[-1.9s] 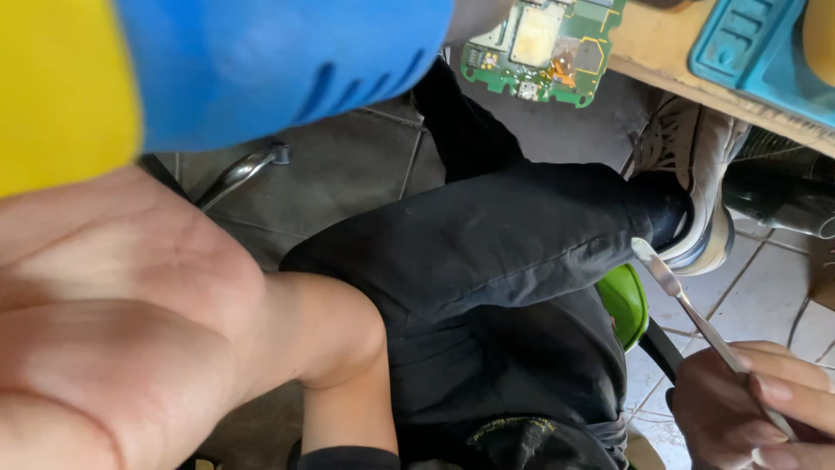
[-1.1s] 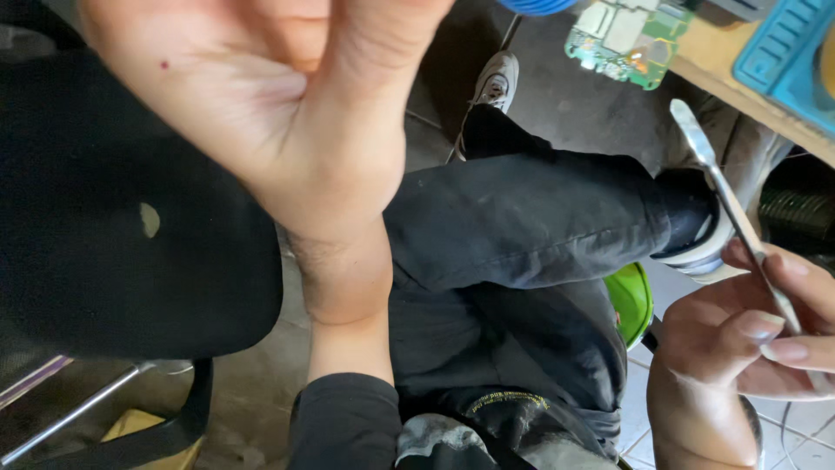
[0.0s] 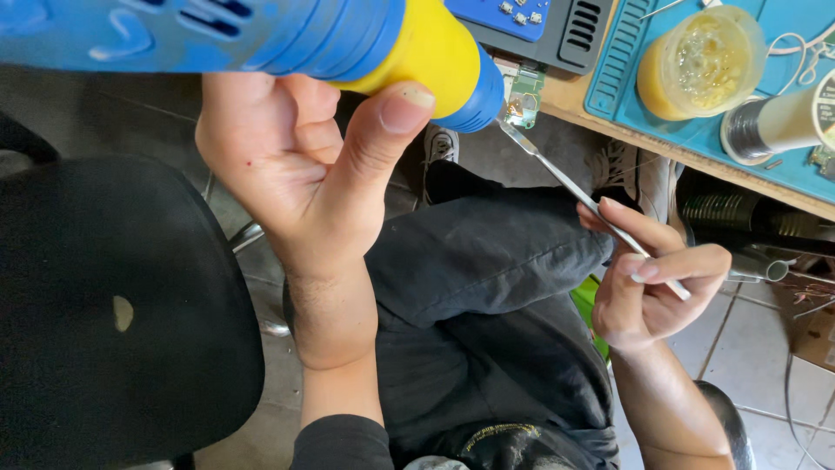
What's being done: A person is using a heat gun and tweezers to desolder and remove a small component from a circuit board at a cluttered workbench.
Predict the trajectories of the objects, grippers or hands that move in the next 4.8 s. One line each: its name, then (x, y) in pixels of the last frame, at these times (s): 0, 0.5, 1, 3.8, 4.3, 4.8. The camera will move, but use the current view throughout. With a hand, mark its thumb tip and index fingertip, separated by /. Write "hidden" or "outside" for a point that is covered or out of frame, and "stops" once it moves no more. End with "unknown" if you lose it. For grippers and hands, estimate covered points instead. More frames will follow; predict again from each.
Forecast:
blue and yellow heat gun: (307, 37) (350, 31) outside (442, 45) (369, 39) outside
thin metal spatula: (594, 209) (671, 236) (788, 255) outside stops
metal tweezers: (663, 8) (663, 8) (663, 8) hidden hidden (722, 201)
left hand: (406, 102)/(329, 27) (464, 112)/(411, 51) (460, 113)/outside (483, 92)/(433, 22) (443, 114)/(388, 20) (492, 89)/outside
right hand: (633, 265)/(655, 272) (718, 272)/(738, 285) (770, 280)/(779, 302) unknown

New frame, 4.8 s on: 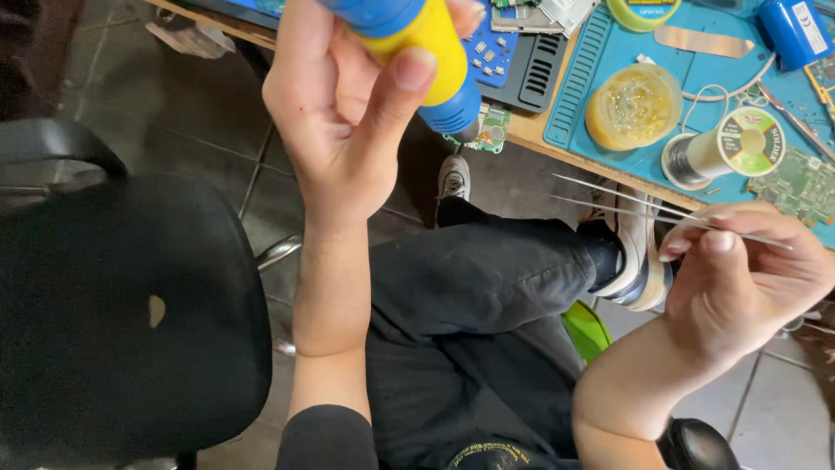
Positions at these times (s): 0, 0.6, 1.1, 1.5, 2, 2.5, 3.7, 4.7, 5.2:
blue and yellow heat gun: (391, 23) outside outside outside outside outside outside outside outside
metal tweezers: (672, 214) (666, 186) (652, 155) (656, 149) (639, 145) (597, 142) (592, 149) (589, 148) (574, 143)
left hand: (421, 87)/outside (464, 75)/outside (472, 89)/outside (449, 77)/(450, 8) (443, 69)/(450, 14) (418, 65)/(429, 9) (415, 57)/outside (411, 58)/(424, 1) (419, 61)/(429, 3)
right hand: (717, 234)/(720, 231) (721, 192)/(715, 185) (647, 172)/(691, 164) (647, 168)/(684, 164) (630, 160)/(666, 163) (604, 158)/(640, 162) (599, 167)/(630, 170) (603, 164)/(636, 165) (588, 159)/(624, 164)

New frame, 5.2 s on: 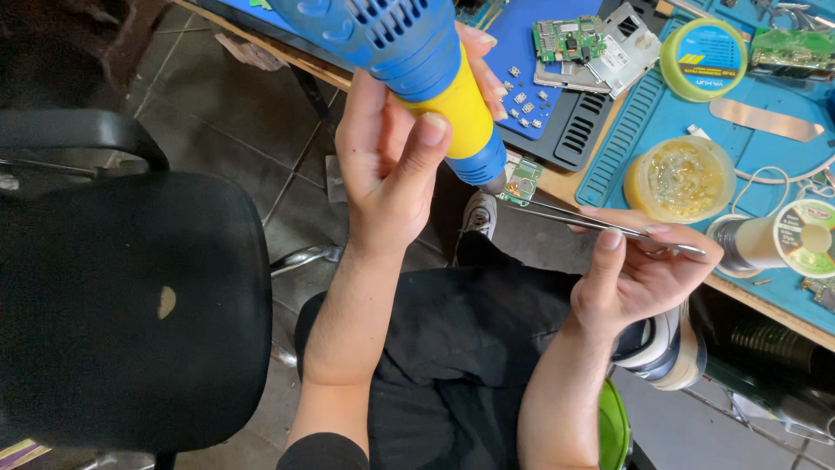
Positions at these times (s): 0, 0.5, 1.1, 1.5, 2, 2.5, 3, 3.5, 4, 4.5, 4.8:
blue and yellow heat gun: (412, 56) (404, 60) (409, 64) (406, 63) (412, 62) (413, 62) (417, 62) (419, 64) (431, 69) (423, 68) (436, 70)
left hand: (439, 129)/(461, 69) (429, 129)/(449, 67) (427, 132)/(452, 57) (428, 129)/(450, 59) (429, 130)/(450, 56) (431, 128)/(451, 57) (436, 129)/(452, 56) (438, 132)/(456, 58) (448, 137)/(470, 64) (441, 135)/(463, 62) (452, 137)/(473, 68)
right hand: (618, 236)/(659, 247) (605, 231)/(649, 243) stops

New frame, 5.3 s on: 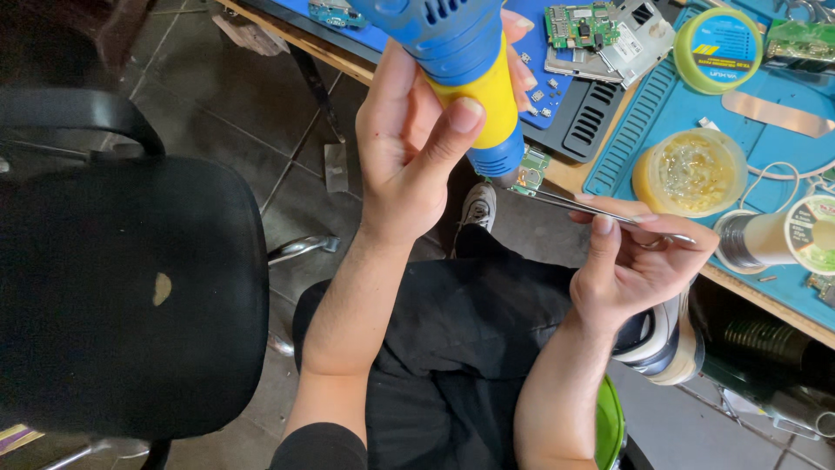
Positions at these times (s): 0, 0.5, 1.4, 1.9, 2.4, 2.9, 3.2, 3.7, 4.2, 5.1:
blue and yellow heat gun: (457, 47) (436, 43) (436, 44) (438, 44) (438, 46) (430, 43) (447, 49) (440, 47) (429, 45) (431, 42)
left hand: (473, 119)/(492, 46) (454, 115)/(475, 42) (456, 116)/(477, 40) (456, 116)/(477, 36) (457, 118)/(474, 34) (453, 115)/(468, 30) (463, 120)/(485, 42) (459, 118)/(479, 38) (452, 116)/(471, 33) (454, 116)/(471, 39)

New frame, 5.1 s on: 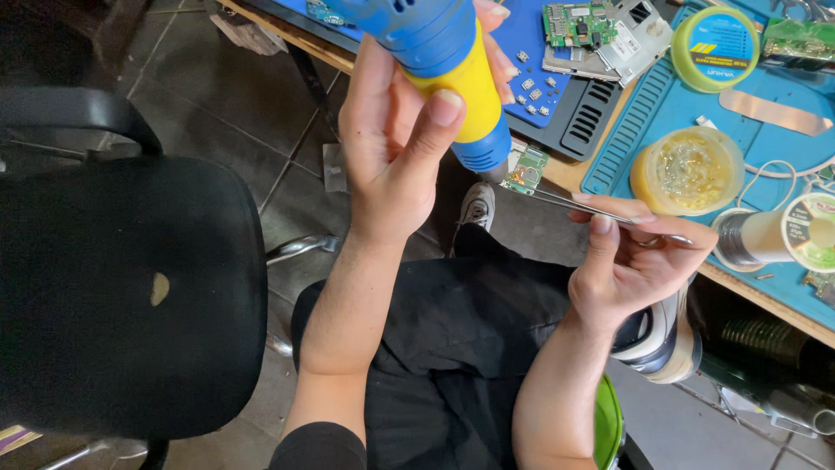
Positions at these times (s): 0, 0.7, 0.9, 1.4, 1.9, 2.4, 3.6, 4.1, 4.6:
blue and yellow heat gun: (431, 39) (429, 42) (425, 41) (419, 44) (426, 47) (442, 48) (440, 49) (430, 50) (480, 66)
metal tweezers: (596, 213) (597, 211) (597, 211) (617, 218) (643, 199) (627, 208) (600, 218) (591, 218) (598, 226)
left hand: (453, 113)/(470, 36) (452, 113)/(470, 32) (448, 112)/(466, 33) (441, 112)/(456, 25) (447, 114)/(462, 35) (463, 120)/(474, 37) (458, 118)/(476, 38) (449, 120)/(465, 47) (496, 143)/(516, 75)
right hand: (609, 220)/(650, 237) (610, 218)/(653, 235) (610, 217)/(652, 235) (639, 236)/(678, 256) (649, 233)/(665, 200) (660, 240)/(669, 237) (609, 226)/(607, 222) (596, 224)/(597, 224) (590, 223)/(599, 227)

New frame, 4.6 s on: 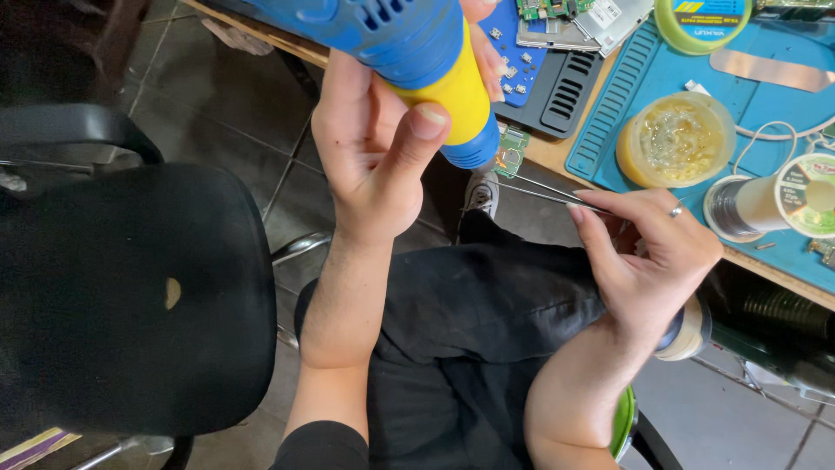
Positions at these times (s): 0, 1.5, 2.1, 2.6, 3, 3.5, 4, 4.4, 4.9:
left hand: (434, 127)/(454, 53) (434, 129)/(446, 33) (435, 127)/(441, 33) (443, 129)/(439, 27) (435, 128)/(430, 24) (437, 126)/(432, 23) (443, 126)/(442, 29) (436, 129)/(427, 20) (444, 127)/(442, 28)

